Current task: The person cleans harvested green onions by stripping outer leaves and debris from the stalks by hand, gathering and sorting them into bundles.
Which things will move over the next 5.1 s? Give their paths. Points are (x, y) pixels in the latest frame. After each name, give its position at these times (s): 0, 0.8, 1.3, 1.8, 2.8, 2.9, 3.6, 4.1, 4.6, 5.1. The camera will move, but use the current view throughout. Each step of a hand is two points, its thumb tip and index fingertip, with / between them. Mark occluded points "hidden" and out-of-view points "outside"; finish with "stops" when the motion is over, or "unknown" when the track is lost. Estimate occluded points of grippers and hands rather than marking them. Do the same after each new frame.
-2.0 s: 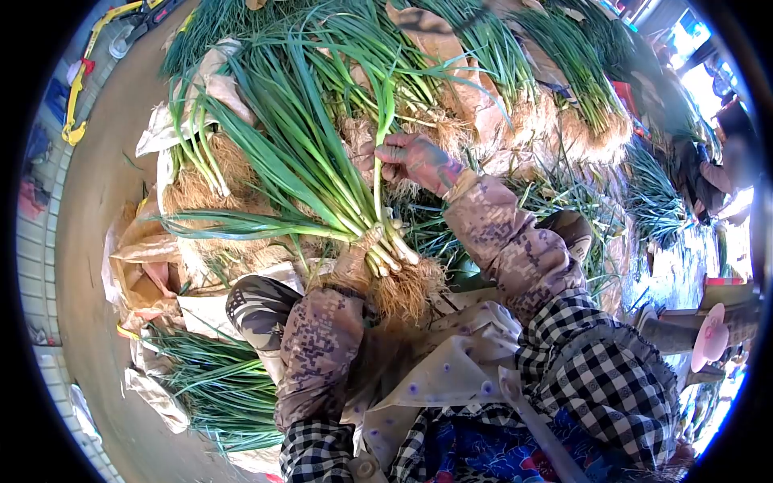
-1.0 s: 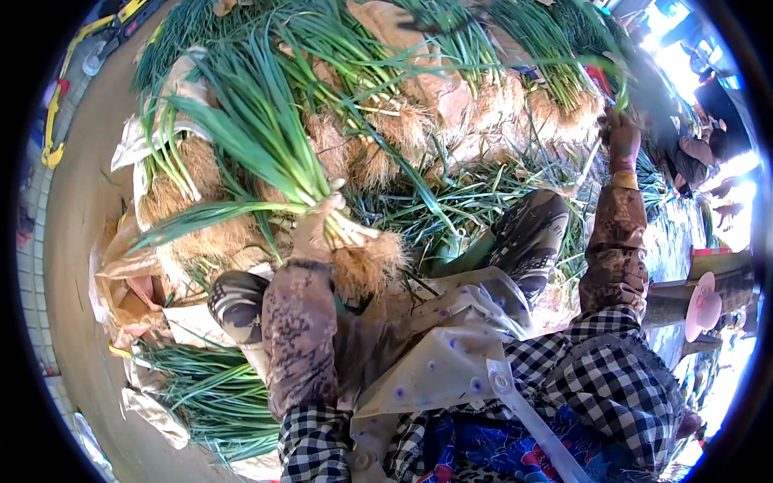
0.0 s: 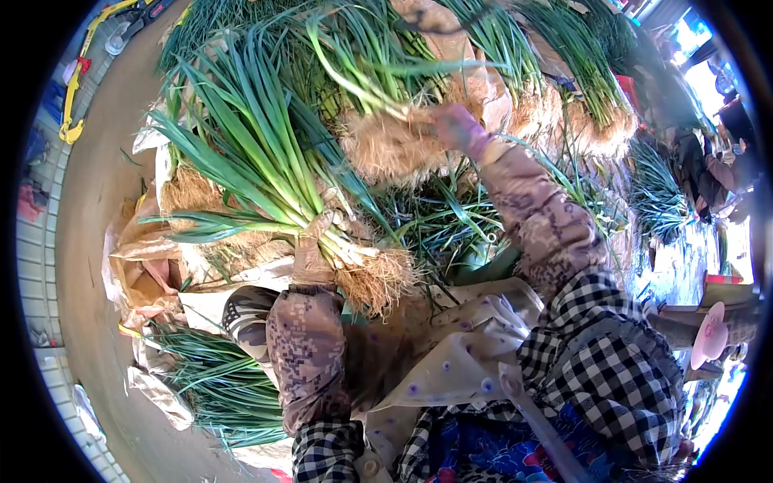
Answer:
large bunch of green onions: (280, 187) (305, 199) (305, 201) (317, 192) (309, 191) (304, 191) (326, 194) (285, 193) (309, 196) (313, 197)
thin green onion with roots: hidden hidden hidden hidden (478, 96) (471, 95) (360, 159) hidden hidden hidden
few green onions with roots: (350, 78) (377, 140) (381, 142) (386, 140) (387, 142) (387, 142) (387, 142) (387, 142) (376, 149) (381, 152)
left hand: (324, 214)/(333, 209) (346, 234)/(355, 228) (349, 236)/(359, 233) (353, 234)/(366, 214) (348, 232)/(355, 218) (346, 233)/(355, 222) (375, 238)/(378, 230) (329, 229)/(341, 227) (336, 231)/(347, 225) (342, 232)/(352, 228)
right hand: (432, 104)/(429, 107) (387, 232)/(379, 226) (378, 240)/(378, 238) (409, 202)/(405, 199) (481, 139)/(476, 138) (478, 142)/(470, 139) (378, 200)/(389, 201) (411, 213)/(408, 201) (375, 221)/(377, 220) (380, 138)/(382, 148)

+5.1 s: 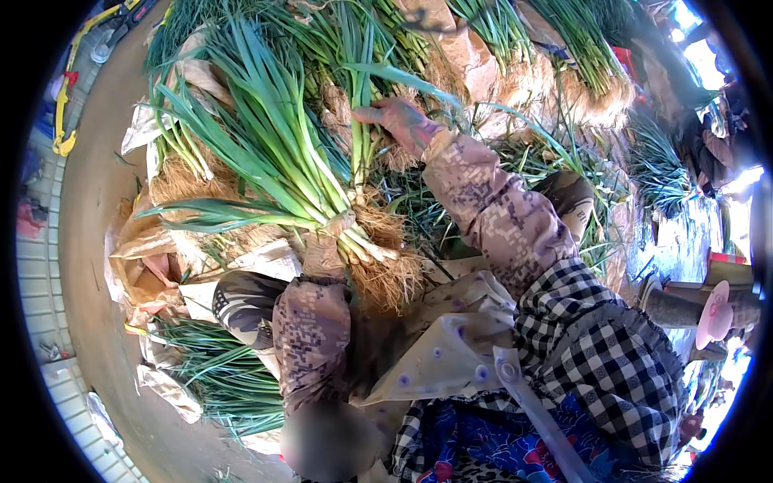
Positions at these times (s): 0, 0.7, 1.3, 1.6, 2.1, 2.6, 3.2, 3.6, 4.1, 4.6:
large bunch of green onions: (296, 179) (309, 168) (308, 164) (298, 168) (294, 175) (305, 174) (301, 176) (303, 172) stops
long green onion leaf: hidden hidden hidden hidden hidden hidden hidden (361, 141) (492, 84) hidden
left hand: (327, 212)/(338, 208) (347, 200)/(356, 194) (348, 198)/(365, 199) (341, 198)/(348, 193) (334, 211)/(346, 199) (349, 213)/(362, 209) (348, 209)/(361, 216) (340, 208)/(347, 198) (342, 205)/(356, 207) (355, 211)/(367, 210)
right hand: (358, 112)/(361, 122) (408, 130)/(405, 127) (383, 212)/(376, 205) (422, 224)/(414, 221) (357, 148)/(346, 146) (373, 179)/(372, 174) (432, 150)/(426, 144) (365, 192)/(362, 184) (540, 138)/(523, 130) (609, 177)/(620, 164)

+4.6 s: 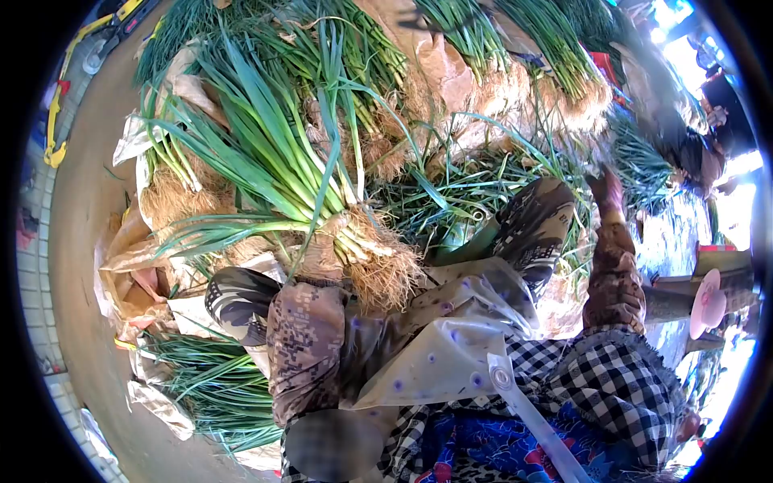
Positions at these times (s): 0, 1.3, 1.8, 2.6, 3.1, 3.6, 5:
large bunch of green onions: (287, 175) (294, 175) (288, 181) (290, 180) (295, 178) (289, 172) (178, 198)
left hand: (337, 216)/(348, 215) (337, 219)/(345, 214) (338, 229)/(340, 216) (339, 224)/(347, 224) (331, 223)/(339, 216) (331, 223)/(343, 208) (261, 308)/(271, 275)
right hand: (588, 174)/(598, 161) (620, 209)/(626, 203) (359, 143)/(340, 153) (417, 223)/(423, 221) (349, 156)/(342, 157) (335, 193)/(336, 183) (389, 105)/(378, 113)

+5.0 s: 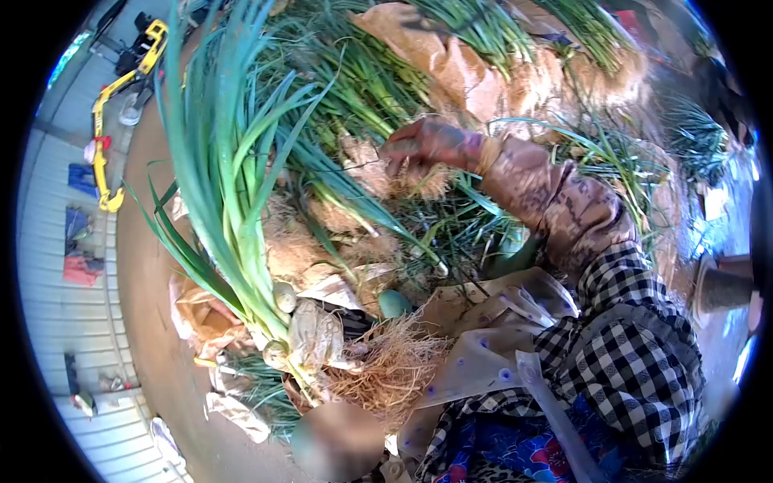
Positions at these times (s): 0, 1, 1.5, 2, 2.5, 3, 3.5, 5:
large bunch of green onions: (242, 248) (269, 266) (274, 281) (295, 281) (305, 263) (139, 161) (212, 76) (337, 129)
left hand: (313, 323)/(321, 298) (291, 386)/(291, 362) (288, 404)/(288, 379) (297, 382)/(301, 356) (309, 306)/(332, 278) (214, 294)/(223, 267) (243, 62)/(263, 53) (381, 126)/(393, 123)
right hand: (390, 150)/(388, 154) (334, 161)/(332, 147) (396, 104)/(398, 104) (515, 121)/(508, 108) (452, 238)/(449, 229) (532, 137)/(524, 105) (496, 148)/(487, 129) (456, 191)/(458, 186)

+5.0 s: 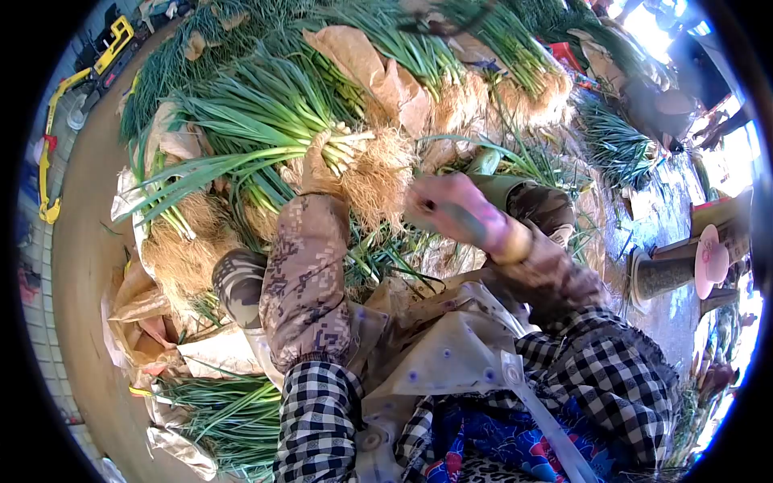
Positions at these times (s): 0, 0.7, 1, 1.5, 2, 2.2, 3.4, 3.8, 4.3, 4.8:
large bunch of green onions: (278, 130) (291, 133) (293, 136) (307, 155) (318, 174) (318, 180) (335, 183) (329, 188) (331, 179) (341, 175)
green onion leaf with pale base: hidden hidden hidden hidden hidden (362, 153) (448, 143) (473, 183) hidden hidden
left hand: (327, 130)/(340, 127) (339, 137)/(348, 129) (343, 146)/(351, 135) (360, 166)/(369, 156) (384, 194)/(382, 175) (388, 213)/(392, 193) (387, 208)/(403, 197) (387, 215)/(393, 199) (386, 202)/(397, 186) (409, 217)/(400, 210)
right hand: (418, 205)/(420, 200) (413, 178)/(416, 166) (480, 211)/(479, 201) (411, 172)/(406, 168) (374, 185)/(372, 166) (363, 190)/(367, 187) (462, 162)/(454, 168) (495, 139)/(484, 152) (484, 192)/(469, 174) (405, 217)/(411, 170)

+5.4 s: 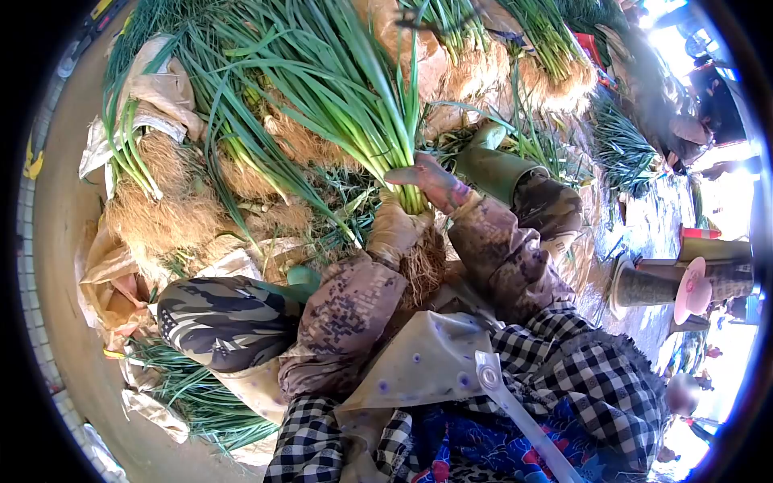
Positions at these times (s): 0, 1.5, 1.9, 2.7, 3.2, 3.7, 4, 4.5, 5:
large bunch of green onions: (374, 133) (356, 139) (343, 140) (359, 145) (361, 137) (343, 127) (335, 80) (237, 184) (217, 226)
left hand: (432, 214)/(402, 188) (420, 224)/(413, 215) (408, 231)/(389, 225) (414, 227)/(403, 221) (423, 240)/(433, 226) (420, 222)/(405, 191) (322, 189)/(312, 158) (170, 282)/(154, 240) (160, 307)/(141, 276)
right hand: (408, 165)/(390, 156) (411, 170)/(406, 133) (314, 118)/(317, 91) (529, 92)/(517, 89) (405, 157)/(362, 163) (357, 169)/(344, 141) (373, 130)/(354, 123) (456, 53)/(450, 52) (389, 122)/(387, 118)

